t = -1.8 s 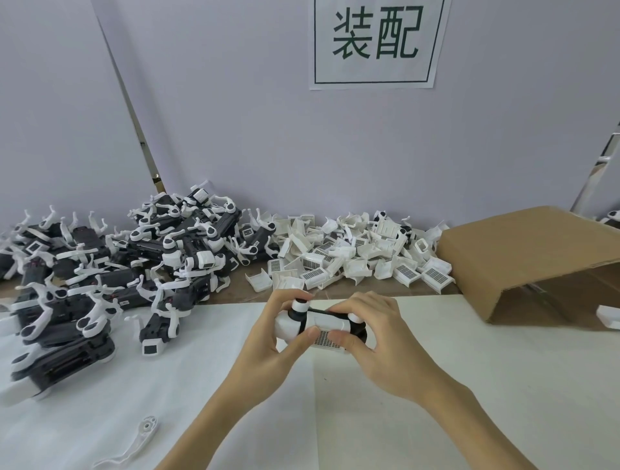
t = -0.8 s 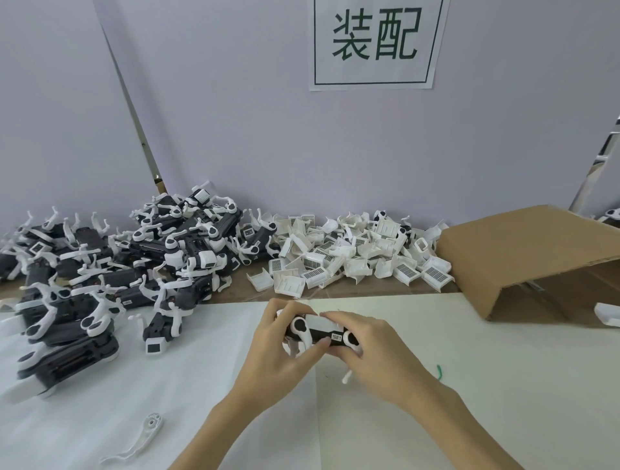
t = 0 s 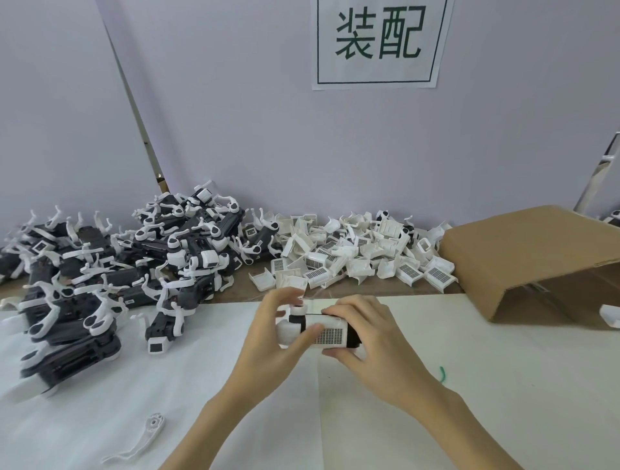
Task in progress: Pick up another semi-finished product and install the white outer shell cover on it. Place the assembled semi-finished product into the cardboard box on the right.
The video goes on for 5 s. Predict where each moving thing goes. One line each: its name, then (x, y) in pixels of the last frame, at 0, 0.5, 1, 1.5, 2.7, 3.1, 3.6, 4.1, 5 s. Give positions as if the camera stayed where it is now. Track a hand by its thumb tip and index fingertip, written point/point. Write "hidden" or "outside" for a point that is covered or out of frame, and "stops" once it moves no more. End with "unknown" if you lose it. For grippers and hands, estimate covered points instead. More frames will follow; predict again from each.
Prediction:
black and white robot dog toy: (320, 329) (322, 322) (339, 335) (325, 330) hidden hidden hidden hidden hidden
black and white robot dog toy: (198, 289) (198, 289) (198, 289) (198, 289) (198, 289) (220, 294) (316, 326) (332, 305) (352, 325)
left hand: (320, 325)/(305, 294) (320, 321)/(317, 295) (346, 354)/(323, 313) (325, 315)/(322, 316) (189, 321)/(192, 283) (188, 322)/(207, 282) (267, 312)/(285, 299) (304, 297)/(292, 299) (345, 350)/(317, 276)
right hand: (322, 351)/(324, 314) (333, 320)/(334, 307) (356, 309)/(341, 319) (349, 306)/(322, 316) (382, 285)/(361, 293) (374, 294)/(352, 308) (318, 362)/(328, 306) (349, 304)/(339, 301) (368, 291)/(355, 303)

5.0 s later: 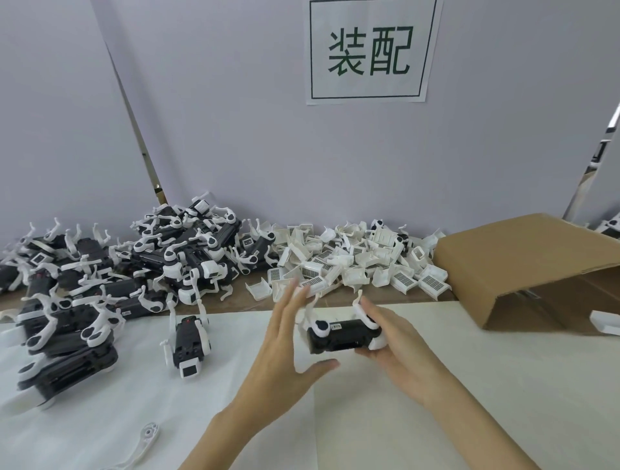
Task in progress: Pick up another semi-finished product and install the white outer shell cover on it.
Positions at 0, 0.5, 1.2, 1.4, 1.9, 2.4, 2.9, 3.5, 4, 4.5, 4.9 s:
black and white robot dog toy: (344, 333) (331, 326) (344, 325) (331, 341) (320, 320) (320, 330) (329, 336) (327, 345) (321, 330) (308, 324) (280, 322)
left hand: (339, 358)/(310, 286) (319, 330)/(302, 314) (326, 328)/(304, 300) (316, 323)/(322, 328) (305, 324)/(302, 300) (325, 346)/(308, 303) (325, 329)/(327, 309) (325, 328)/(323, 326) (320, 350)/(302, 295) (299, 320)/(297, 305) (273, 313)/(271, 315)
right hand: (361, 299)/(349, 312) (354, 308)/(349, 303) (340, 336)/(331, 329) (335, 346)/(321, 327) (336, 351)/(336, 298) (331, 349)/(329, 300) (332, 350)/(322, 318) (327, 366)/(316, 336) (331, 356)/(339, 302) (337, 319)/(338, 290) (329, 295)/(316, 275)

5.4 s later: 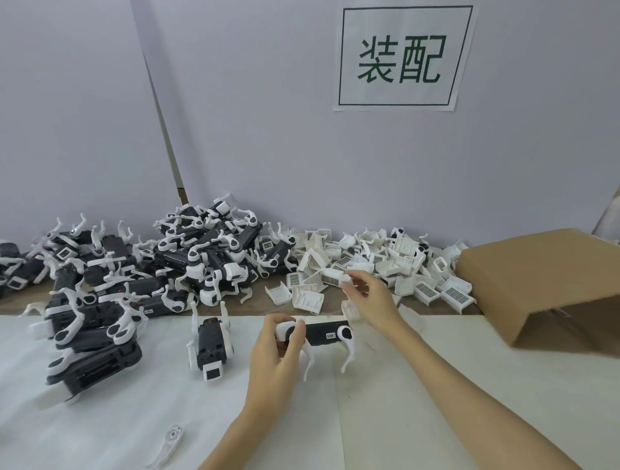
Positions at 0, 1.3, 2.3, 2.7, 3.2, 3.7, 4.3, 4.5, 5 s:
black and white robot dog toy: (316, 333) (350, 347) (351, 350) (347, 350) (344, 352) (348, 358) (346, 340) (345, 333) (341, 341)
white shell cover with grid: (347, 281) (355, 335) (360, 332) (351, 337) (350, 339) (360, 350) (355, 346) (353, 338) (347, 346)
left hand: (301, 321)/(300, 327) (335, 332)/(343, 319) (351, 352)/(340, 320) (344, 346)/(340, 323) (345, 351)/(337, 328) (352, 363)/(350, 332) (350, 351)/(329, 306) (344, 343)/(327, 310) (340, 342)/(328, 316)
right hand: (343, 283)/(342, 275) (350, 363)/(347, 320) (362, 335)/(350, 323) (348, 363)/(341, 320) (345, 363)/(340, 323) (364, 338)/(347, 344) (342, 365)/(349, 325) (352, 349)/(356, 318) (346, 354)/(355, 333)

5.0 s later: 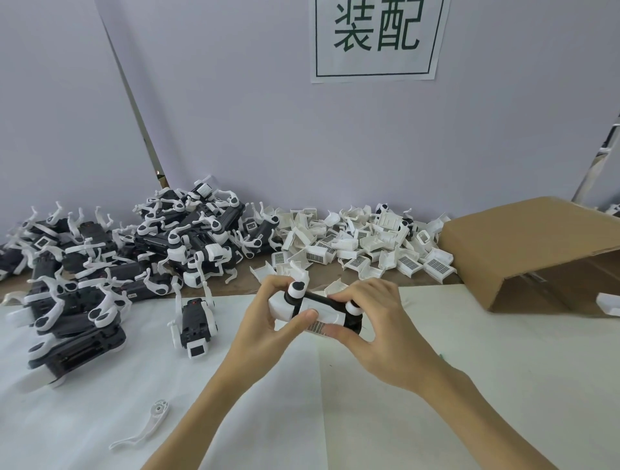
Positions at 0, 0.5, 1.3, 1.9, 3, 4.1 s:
black and white robot dog toy: (317, 311) (320, 312) (328, 314) (324, 316) (325, 303) (330, 315)
white shell cover with grid: (323, 316) (328, 315) (332, 315) (328, 306) (326, 294) (336, 316)
left hand: (315, 312)/(305, 289) (321, 309)/(303, 290) (318, 301)/(299, 270) (324, 321)/(322, 295) (330, 310)/(314, 289) (322, 314)/(313, 283)
right hand: (321, 323)/(331, 304) (331, 319)/(333, 301) (339, 306)/(335, 297) (323, 331)/(321, 295) (330, 316)/(329, 277) (328, 319)/(334, 282)

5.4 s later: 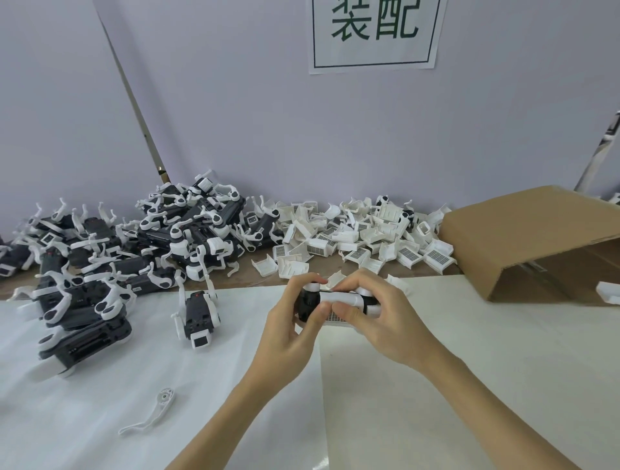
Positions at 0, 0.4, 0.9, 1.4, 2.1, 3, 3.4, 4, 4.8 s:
black and white robot dog toy: (335, 306) (328, 282) (338, 292) (323, 331) (318, 330) (314, 324) (312, 325) (313, 300) (317, 309)
white shell cover with grid: (340, 304) (333, 284) (346, 289) (326, 326) (320, 321) (325, 324) (321, 327) (322, 305) (321, 313)
left hand: (326, 300)/(327, 283) (317, 302)/(312, 274) (294, 274)/(273, 253) (306, 295)/(305, 310) (300, 296)/(298, 312) (320, 298)/(304, 294) (311, 296)/(299, 286) (315, 297)/(298, 275) (314, 305)/(313, 287)
right hand: (333, 302)/(334, 298) (341, 281)/(351, 318) (342, 294)/(335, 285) (310, 337)/(307, 315) (307, 339)/(305, 312) (301, 336)/(313, 301) (322, 314)/(329, 341) (318, 311)/(322, 304) (321, 316)/(317, 299)

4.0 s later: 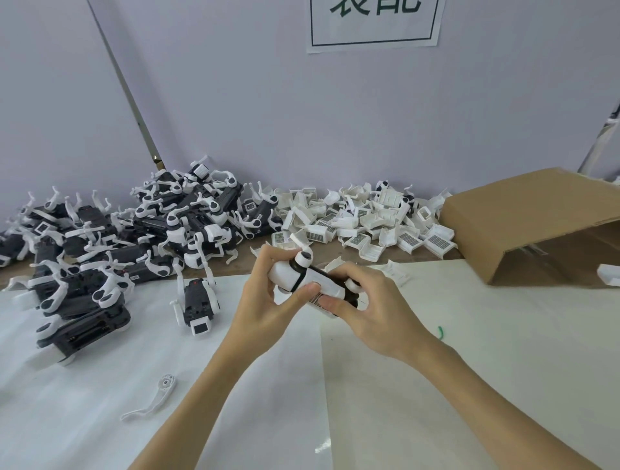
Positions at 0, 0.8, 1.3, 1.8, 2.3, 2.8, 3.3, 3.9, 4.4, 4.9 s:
black and white robot dog toy: (314, 285) (317, 294) (316, 291) (316, 294) (319, 299) (331, 306) (322, 299) (322, 301) (332, 286) (325, 274)
white shell cover with grid: (323, 290) (322, 298) (323, 294) (321, 299) (326, 302) (333, 297) (321, 288) (326, 293) (328, 282) (330, 270)
left hand: (315, 282)/(298, 259) (315, 290)/(314, 272) (321, 293)/(314, 269) (316, 288)/(314, 273) (319, 288)/(317, 267) (338, 316)/(336, 277) (329, 306)/(321, 285) (335, 305)/(319, 289) (343, 293)/(336, 268) (310, 274)/(309, 262)
right hand: (319, 296)/(323, 289) (321, 301)/(317, 284) (322, 299)/(318, 289) (322, 298)/(319, 297) (327, 298)/(317, 291) (342, 285)/(330, 295) (324, 308)/(327, 285) (331, 310)/(325, 286) (330, 298)/(332, 270) (334, 287)/(333, 259)

